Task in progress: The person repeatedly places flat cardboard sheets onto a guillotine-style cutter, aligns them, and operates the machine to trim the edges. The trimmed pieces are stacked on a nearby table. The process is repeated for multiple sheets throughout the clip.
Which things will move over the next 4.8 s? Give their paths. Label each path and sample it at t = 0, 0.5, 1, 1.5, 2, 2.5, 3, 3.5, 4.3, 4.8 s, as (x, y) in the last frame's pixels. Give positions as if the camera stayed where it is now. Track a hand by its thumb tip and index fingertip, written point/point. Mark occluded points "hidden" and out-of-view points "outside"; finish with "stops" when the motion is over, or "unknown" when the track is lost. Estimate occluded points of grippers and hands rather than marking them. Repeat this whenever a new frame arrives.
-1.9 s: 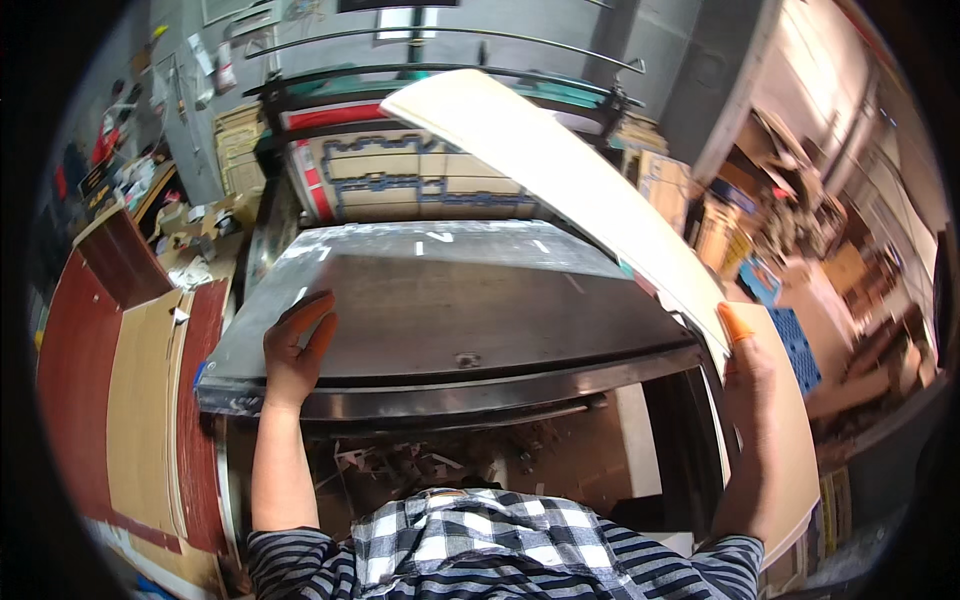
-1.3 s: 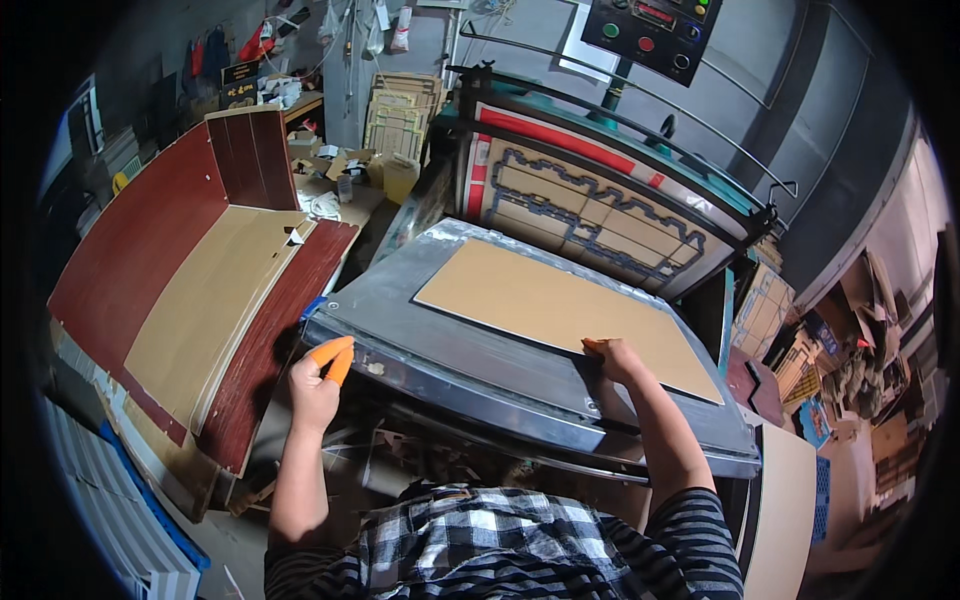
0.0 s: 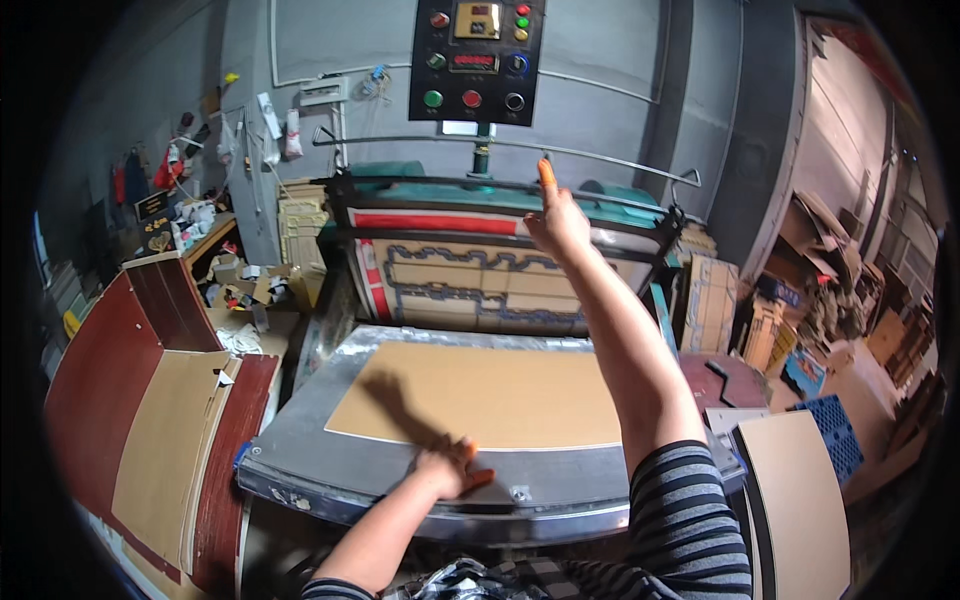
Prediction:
brown cardboard sheet: (495, 396) (495, 396) hidden hidden hidden hidden (498, 424) (470, 466) (101, 450) (151, 453)
left hand: (491, 474)/(471, 442) (491, 479)/(473, 445) (473, 319)/(469, 316) (543, 454)/(543, 447) (491, 408)/(488, 388) (465, 338)/(455, 295) (419, 483)/(393, 455) (337, 504)/(339, 491) (138, 557)/(123, 536) (201, 544)/(181, 524)
right hand: (529, 223)/(544, 169) (519, 136)/(513, 101) (583, 450)/(565, 388) (602, 527)/(608, 504) (587, 522)/(590, 496) (643, 529)/(651, 508) (584, 475)/(601, 442) (588, 520)/(579, 505) (172, 426)/(161, 416) (216, 434)/(228, 422)

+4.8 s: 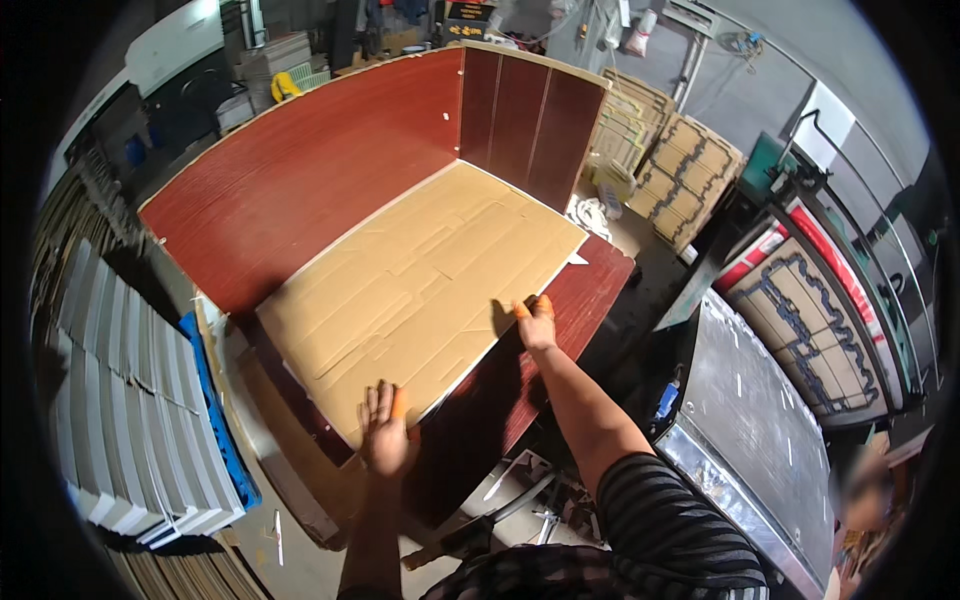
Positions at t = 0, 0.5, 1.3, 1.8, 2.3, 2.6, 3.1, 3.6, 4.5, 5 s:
brown cardboard sheet: (420, 288) (414, 296) (406, 309) (486, 313) stops
brown cardboard sheet: hidden hidden hidden hidden hidden hidden hidden (833, 492) (806, 441) (814, 448)
left hand: (411, 422)/(399, 388) (398, 445)/(366, 409) (348, 416)/(318, 406) (390, 407)/(354, 387) (734, 349)/(750, 316) (809, 448)/(832, 424) (802, 452)/(822, 434) (762, 452)/(774, 429) (769, 479)/(779, 457) (765, 493)/(763, 460)
right hand: (518, 300)/(537, 293) (499, 322)/(520, 297) (548, 486)/(544, 466) (648, 574)/(644, 557) unknown

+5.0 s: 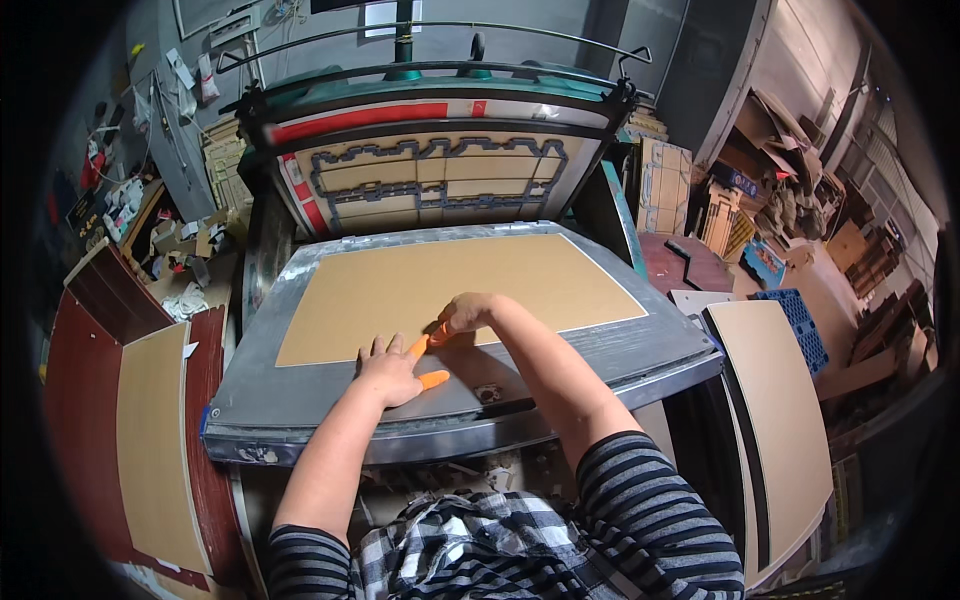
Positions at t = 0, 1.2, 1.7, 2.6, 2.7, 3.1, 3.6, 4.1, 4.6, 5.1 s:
brown cardboard sheet: (450, 288) (459, 267) (459, 267) (459, 267) (459, 267) (459, 267) (461, 333) (484, 386) (176, 367) (143, 459)
left hand: (437, 376)/(417, 345) (461, 370)/(439, 342) (412, 143)/(404, 131) (422, 410)/(421, 395) (424, 402)/(422, 385) (390, 399)/(376, 379) (378, 402)/(341, 365) (349, 444)/(360, 424) (90, 422)/(89, 401) (192, 560)/(182, 553)
right hand: (440, 339)/(446, 329) (436, 69)/(427, 26) (627, 415)/(631, 380) (717, 450)/(716, 453) (720, 423)/(720, 424) (678, 309)/(687, 290) (575, 392)/(582, 356) (671, 414)/(667, 402) (454, 361)/(409, 338) (187, 406)/(174, 394)

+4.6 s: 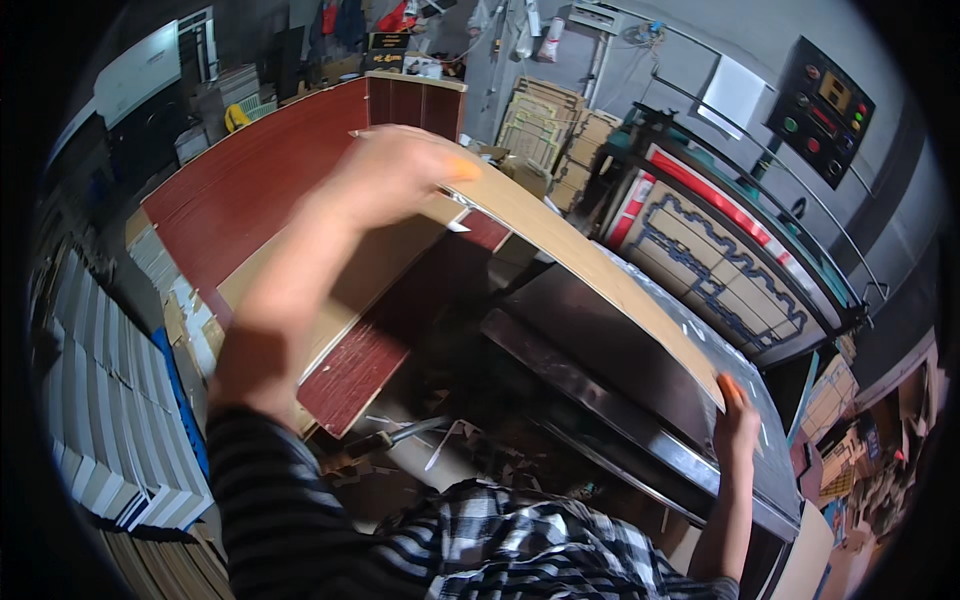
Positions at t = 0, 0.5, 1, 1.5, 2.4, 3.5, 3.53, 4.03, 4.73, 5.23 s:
brown cardboard sheet: (578, 252) (338, 255) (345, 256) stops
brown cardboard sheet: (810, 555) (803, 576) (796, 594) outside (880, 483) (697, 357) (702, 359) (725, 366) (719, 367) (748, 342)
left hand: (429, 189)/(459, 178) (285, 358)/(281, 344) (321, 346)/(318, 337) (409, 241)/(401, 226) (651, 306)/(660, 286) (643, 403)/(648, 376) (652, 408)/(658, 379) (675, 411)/(673, 382) (682, 431)/(678, 400) (683, 436)/(682, 407)
right hand: (726, 407)/(719, 375) (441, 265)/(436, 246) (558, 393)/(553, 366) (764, 588)/(781, 590) unknown

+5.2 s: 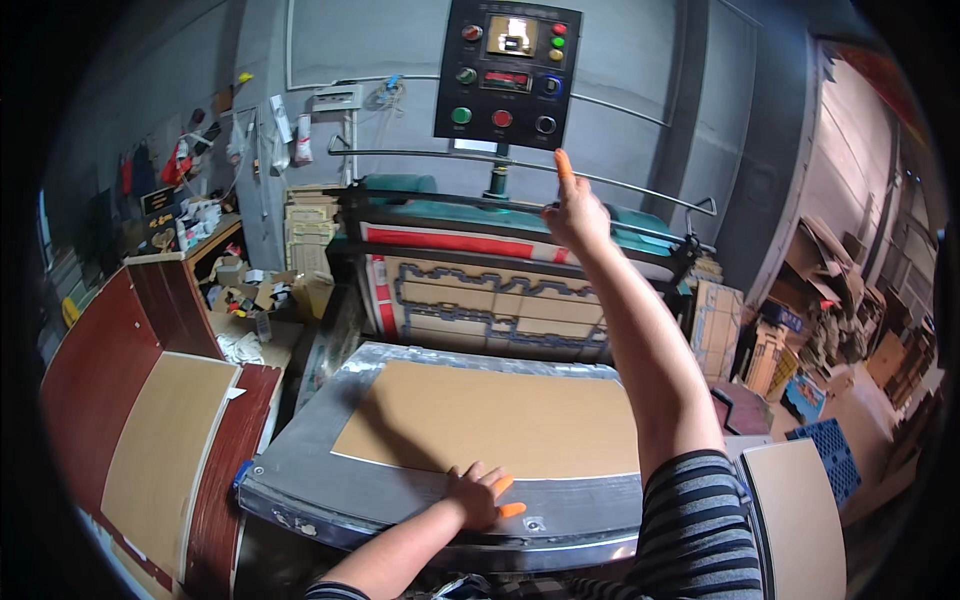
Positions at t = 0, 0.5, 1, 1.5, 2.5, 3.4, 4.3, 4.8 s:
brown cardboard sheet: (502, 420) (502, 420) (502, 420) (502, 420) (502, 420) (494, 506) (136, 456) (156, 459)
left hand: (520, 511)/(509, 480) (528, 510)/(513, 479) (535, 292)/(532, 272) (625, 480)/(623, 451) (576, 497)/(571, 429) (345, 540)/(363, 519) unknown
right hand: (547, 220)/(564, 162) (553, 162)/(545, 111) (623, 434)/(660, 361) (602, 440)/(658, 378) (645, 448)/(658, 394) (655, 543)/(647, 525) (208, 425)/(194, 408) (284, 596)/(266, 580)

